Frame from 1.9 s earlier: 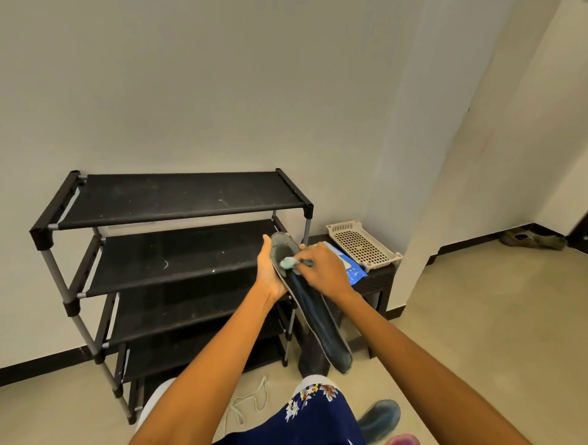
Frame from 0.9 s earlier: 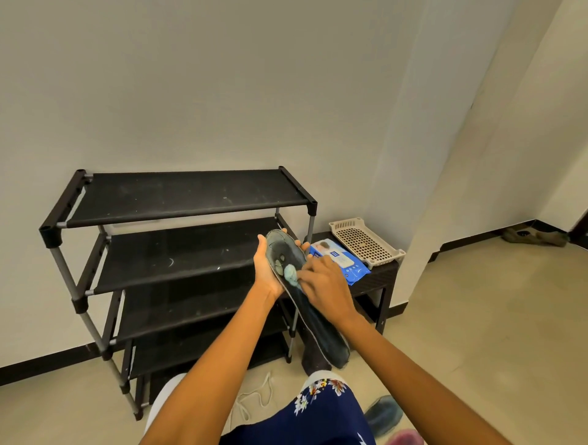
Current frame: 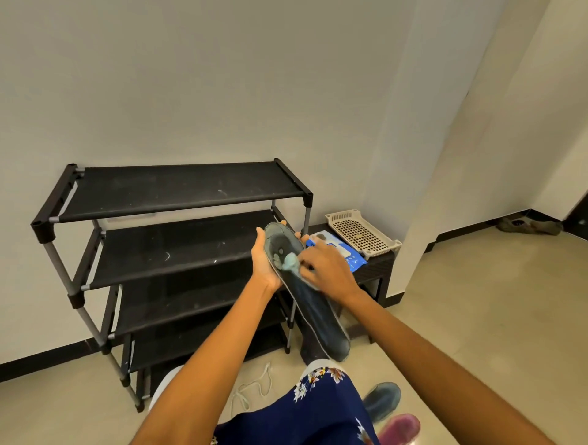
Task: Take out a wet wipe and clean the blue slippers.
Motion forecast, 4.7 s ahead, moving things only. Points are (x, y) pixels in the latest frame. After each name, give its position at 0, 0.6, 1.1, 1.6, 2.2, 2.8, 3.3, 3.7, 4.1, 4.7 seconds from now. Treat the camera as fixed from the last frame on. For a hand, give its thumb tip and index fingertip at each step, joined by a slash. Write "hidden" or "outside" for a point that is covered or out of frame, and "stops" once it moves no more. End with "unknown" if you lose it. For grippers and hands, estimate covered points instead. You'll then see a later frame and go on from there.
dark blue insole with worn patches: (307, 293) (299, 285) (294, 276) (292, 279) (291, 279) (286, 277) (287, 287) (290, 302) (295, 297) (294, 306)
crumpled light blue wet wipe: (291, 263) (293, 247) (276, 256) (287, 276) (285, 248) (272, 258) (292, 248) (275, 265) (273, 267) (294, 234)
left hand: (262, 226)/(299, 234) (276, 243)/(309, 248) (264, 236)/(302, 239) (263, 241)/(296, 246) (261, 240)/(296, 246) (256, 235)/(289, 245) (275, 230)/(302, 238) (274, 238)/(294, 237) (269, 234)/(292, 236) (276, 238)/(301, 242)
right hand: (296, 264)/(301, 270) (303, 249)/(303, 249) (283, 257)/(283, 259) (293, 274)/(294, 275) (294, 248)/(288, 248) (268, 275)/(266, 262) (296, 253)/(299, 251) (286, 264)/(279, 260) (279, 271)/(276, 267) (303, 236)/(300, 235)

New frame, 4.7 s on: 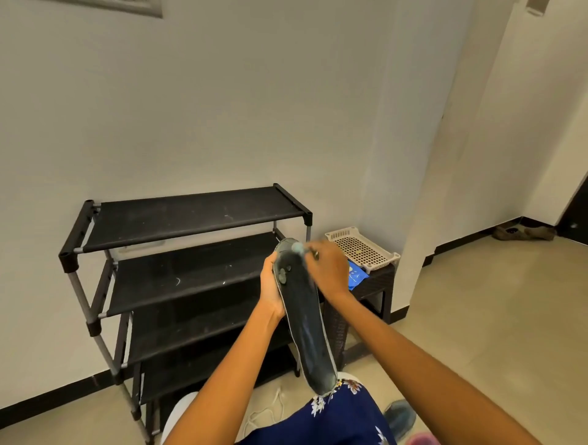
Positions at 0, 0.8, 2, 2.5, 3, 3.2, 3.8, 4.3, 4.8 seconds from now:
dark blue insole with worn patches: (304, 316) (299, 319) (290, 311) (288, 298) (278, 289) (294, 291) (281, 280) (276, 265) (273, 270)
crumpled light blue wet wipe: (299, 249) (286, 243) (280, 285) (276, 276) (270, 294) (282, 266) (285, 278) (286, 284) (277, 301)
left hand: (283, 254)/(306, 255) (274, 251)/(300, 251) (255, 260)/(276, 260) (264, 269)/(291, 268) (256, 262)/(283, 262) (275, 262)/(299, 262) (277, 270)/(306, 271) (266, 264)/(297, 271) (266, 268)/(296, 275)
right hand: (308, 250)/(304, 249) (295, 263)/(287, 251) (282, 286)/(279, 283) (280, 277)/(275, 277) (273, 294)/(271, 295) (285, 266)/(282, 266) (289, 280)/(287, 275) (289, 292)/(286, 292) (283, 304)/(281, 308)

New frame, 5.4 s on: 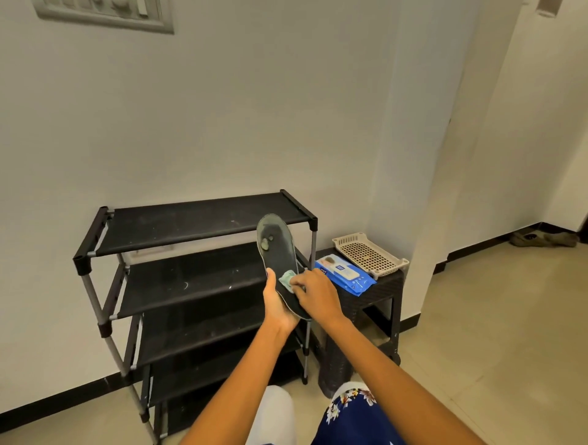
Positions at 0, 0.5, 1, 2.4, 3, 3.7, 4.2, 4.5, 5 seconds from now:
dark blue insole with worn patches: (284, 266) (257, 273) (242, 277) (232, 278) (247, 272) (247, 272) (251, 283) (255, 275) (237, 272)
crumpled light blue wet wipe: (288, 280) (264, 306) (255, 294) (247, 315) (269, 280) (245, 295) (253, 310) (253, 289) (261, 298)
left hand: (271, 269)/(303, 274) (248, 273)/(281, 279) (230, 279)/(264, 279) (219, 278)/(256, 278) (238, 272)/(269, 276) (235, 275)/(268, 278) (239, 283)/(270, 283) (243, 275)/(273, 278) (242, 277)/(271, 281)
right hand: (295, 281)/(291, 282) (270, 309)/(268, 316) (262, 293)/(260, 300) (252, 316)/(252, 312) (275, 277)/(275, 276) (247, 296)/(247, 301) (256, 304)/(256, 311) (254, 292)/(253, 295) (266, 294)/(264, 285)

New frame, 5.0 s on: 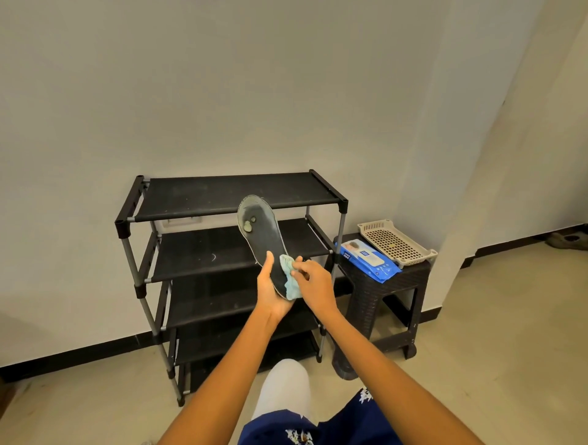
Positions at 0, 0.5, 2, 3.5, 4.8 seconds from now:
dark blue insole with worn patches: (267, 248) (261, 246) (259, 242) (249, 250) (235, 245)
crumpled light blue wet wipe: (289, 275) (288, 290) (286, 276) (274, 287) (256, 274)
left hand: (273, 253)/(300, 260) (259, 253)/(291, 261) (259, 253)/(291, 260) (250, 266)/(278, 272) (238, 259)/(267, 262)
right hand: (295, 272)/(293, 263) (293, 283)/(294, 286) (287, 276)/(291, 271) (275, 292)/(277, 287) (256, 279)/(255, 272)

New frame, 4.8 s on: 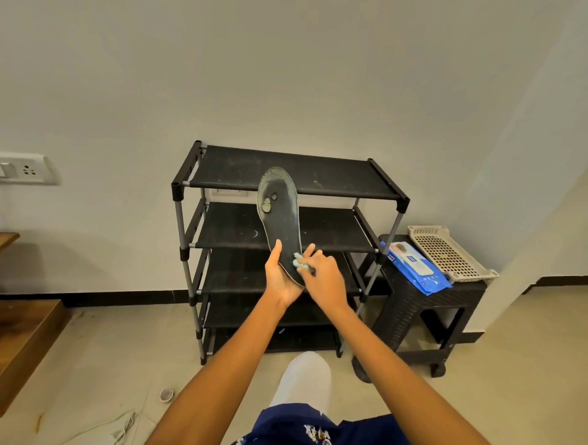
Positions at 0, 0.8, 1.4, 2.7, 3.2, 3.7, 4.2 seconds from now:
dark blue insole with worn patches: (283, 228) (285, 227) (289, 223) (301, 239) (299, 255) (310, 264) (318, 264)
crumpled light blue wet wipe: (300, 261) (306, 238) (307, 242) (310, 238) (297, 270) (303, 247) (321, 269)
left hand: (284, 242)/(312, 251) (282, 232)/(318, 241) (297, 229)/(325, 236) (294, 225)/(322, 239) (292, 231)/(314, 238) (299, 237)/(324, 244) (300, 236)/(330, 248)
right hand: (299, 266)/(298, 259) (313, 242)/(310, 239) (315, 241)/(314, 234) (318, 239)/(317, 240) (303, 269)/(299, 269) (309, 244)/(305, 253) (330, 266)/(328, 261)

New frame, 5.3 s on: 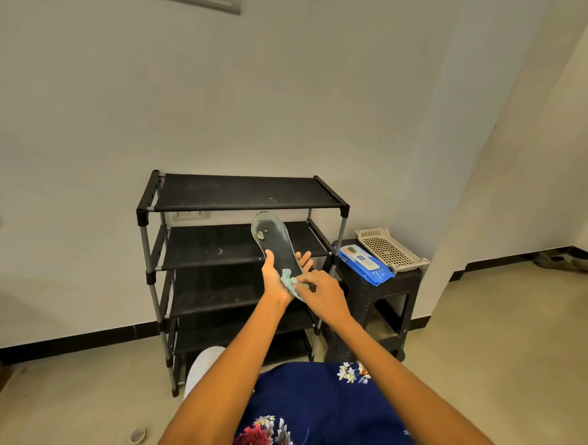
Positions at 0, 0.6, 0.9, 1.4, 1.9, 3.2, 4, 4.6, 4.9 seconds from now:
dark blue insole with worn patches: (279, 254) (308, 247) (340, 260) (394, 328) (378, 390) hidden (375, 375) stops
plain dark blue insole: hidden (395, 419) (395, 419) (395, 419) (395, 419) (377, 359) (341, 324) (341, 324) (346, 324)
crumpled light blue wet wipe: (290, 283) (317, 265) (351, 274) (393, 341) (387, 407) (394, 338) (342, 289) (328, 263) (334, 263)
left hand: (272, 248)/(302, 255) (301, 250)/(329, 257) (335, 266)/(352, 274) (380, 339)/(380, 336) (363, 388)/(365, 384) (374, 373)/(375, 365) (328, 261)/(350, 269) (318, 251)/(345, 256) (323, 249)/(346, 253)
right hand: (297, 281)/(295, 278) (323, 266)/(320, 267) (358, 273)/(354, 279) (397, 343)/(393, 343) (392, 411)/(389, 409) (400, 343)/(396, 341) (353, 289)/(351, 291) (329, 270)/(328, 267) (335, 269)/(334, 270)

